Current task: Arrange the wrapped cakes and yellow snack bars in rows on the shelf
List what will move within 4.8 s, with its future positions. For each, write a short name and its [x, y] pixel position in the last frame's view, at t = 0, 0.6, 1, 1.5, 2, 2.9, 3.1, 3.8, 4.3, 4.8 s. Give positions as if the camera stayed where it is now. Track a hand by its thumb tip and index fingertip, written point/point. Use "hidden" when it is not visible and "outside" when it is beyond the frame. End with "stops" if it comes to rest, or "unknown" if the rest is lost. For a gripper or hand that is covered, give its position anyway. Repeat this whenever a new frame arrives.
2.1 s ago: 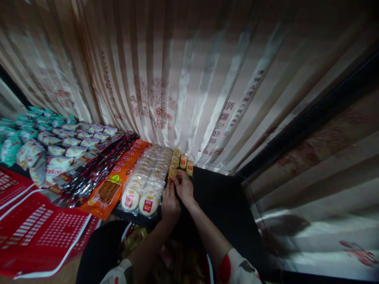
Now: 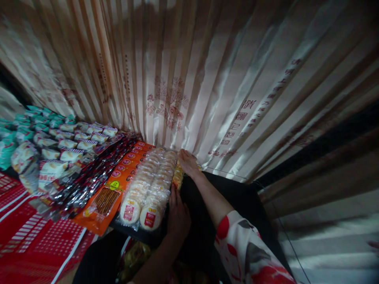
yellow wrapped snack bars: hidden hidden hidden outside outside [179, 210] [177, 197] [175, 184] stops
left hand: [181, 205]/[176, 187] [187, 240]/[194, 232] outside outside outside unknown
right hand: [178, 154]/[179, 152] [200, 267]/[193, 257] outside/[187, 280] outside outside [181, 212]/[183, 206] [180, 200]/[180, 196] [179, 192]/[179, 187] [182, 184]/[180, 176] [187, 178]/[185, 168]

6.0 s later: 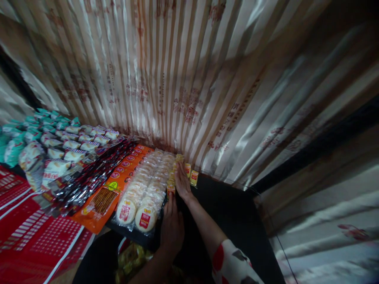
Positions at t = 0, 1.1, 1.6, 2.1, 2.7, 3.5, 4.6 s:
yellow snack bar with red label: [188, 170] [188, 170] [188, 169] [190, 168] [174, 201] [170, 193] [168, 195]
left hand: [177, 213]/[174, 196] [175, 212]/[173, 196] [175, 212]/[174, 197] [175, 212]/[175, 197] [173, 234]/[178, 216] [171, 222]/[171, 204] [171, 222]/[169, 202]
right hand: [177, 171]/[176, 163] [182, 171]/[183, 163] [186, 169]/[190, 163] [191, 164]/[198, 158] [177, 201]/[179, 192] [172, 200]/[174, 190] [178, 179]/[178, 170]

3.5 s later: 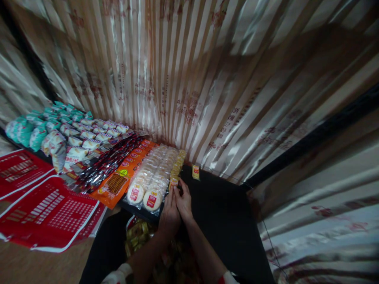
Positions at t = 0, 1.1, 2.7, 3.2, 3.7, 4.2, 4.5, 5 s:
left hand: [175, 204]/[175, 189] [174, 204]/[173, 188] [174, 205]/[176, 188] [178, 228]/[185, 221] outside outside/[174, 277] [169, 283]/[171, 257] outside/[172, 275]
right hand: [176, 187]/[178, 179] [182, 170]/[182, 163] [176, 186]/[176, 187] [189, 251]/[185, 249] outside/[188, 283] outside outside/[179, 280] outside/[181, 260]

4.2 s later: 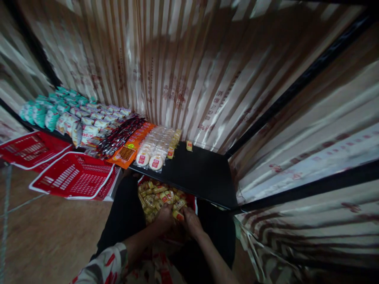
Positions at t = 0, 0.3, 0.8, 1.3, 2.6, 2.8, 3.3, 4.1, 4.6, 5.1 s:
yellow wrapped snack bars: [179, 215] [179, 212] [178, 208] [178, 201] [178, 206] [179, 210] [177, 212] [175, 169] [172, 156] [171, 156]
left hand: [172, 213]/[175, 209] [172, 210]/[172, 199] [174, 210]/[173, 206] [173, 204]/[173, 202] [175, 211]/[175, 209] [176, 213]/[177, 212] [173, 213]/[173, 216] [172, 174]/[171, 170] [174, 168]/[172, 163] [172, 167]/[171, 160]
right hand: [184, 220]/[180, 214] [184, 216]/[178, 210] [180, 210]/[179, 197] [180, 203]/[179, 195] [181, 209]/[181, 202] [184, 212]/[183, 205] [179, 210]/[179, 206] [177, 170]/[178, 165] [174, 158]/[175, 153] [173, 156]/[175, 153]

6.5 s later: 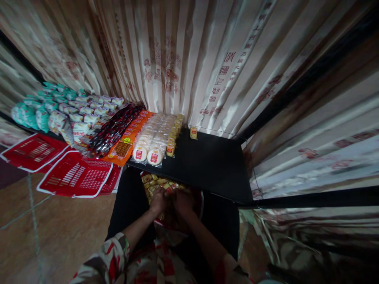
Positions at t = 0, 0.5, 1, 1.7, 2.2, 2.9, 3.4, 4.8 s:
yellow wrapped snack bars: hidden [172, 190] [173, 182] [172, 158] [171, 152] stops
left hand: [163, 197]/[168, 195] [168, 196]/[170, 186] [170, 186]/[170, 183] [168, 169]/[168, 159] [168, 169]/[171, 160] [168, 169]/[171, 160] [158, 197]/[162, 194] [166, 180]/[163, 182]
right hand: [176, 195]/[174, 190] [177, 197]/[172, 189] [174, 183]/[177, 172] [173, 160]/[173, 156] [172, 156]/[174, 151] [174, 161]/[175, 156] [168, 201]/[166, 193] [173, 177]/[176, 170]

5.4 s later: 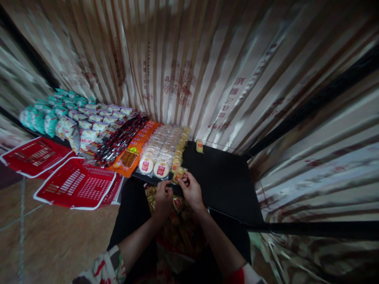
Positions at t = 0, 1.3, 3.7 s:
yellow wrapped snack bars: [179, 175] [176, 167] [176, 170]
left hand: [169, 188]/[171, 183] [172, 183]/[176, 174] [173, 184]/[176, 176]
right hand: [179, 179]/[181, 174] [177, 174]/[179, 165] [193, 137]/[188, 135]

